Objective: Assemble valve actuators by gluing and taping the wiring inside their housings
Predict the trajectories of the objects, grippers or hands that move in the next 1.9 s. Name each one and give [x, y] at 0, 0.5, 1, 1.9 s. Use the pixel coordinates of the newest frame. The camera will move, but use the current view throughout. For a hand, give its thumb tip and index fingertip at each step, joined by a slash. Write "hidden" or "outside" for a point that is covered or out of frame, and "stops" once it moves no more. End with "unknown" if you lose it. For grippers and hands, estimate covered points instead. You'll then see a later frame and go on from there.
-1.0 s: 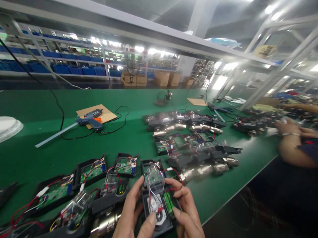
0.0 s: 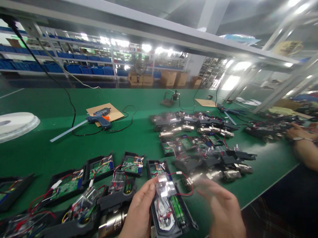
black valve actuator with wiring and clear inner cover: [167, 213] [164, 208] [164, 213] [166, 220]
left hand: [155, 180]/[162, 175] [150, 182]/[157, 172] [153, 184]/[158, 170] [153, 183]/[151, 174]
right hand: [211, 196]/[206, 188] [164, 202]/[159, 176] [166, 214]/[160, 184] outside/[166, 205]

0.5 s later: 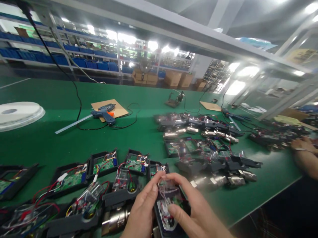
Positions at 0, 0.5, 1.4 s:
black valve actuator with wiring and clear inner cover: [170, 210] [171, 216] [173, 223]
right hand: [170, 205]/[166, 178] [173, 217]/[168, 187] outside/[174, 208]

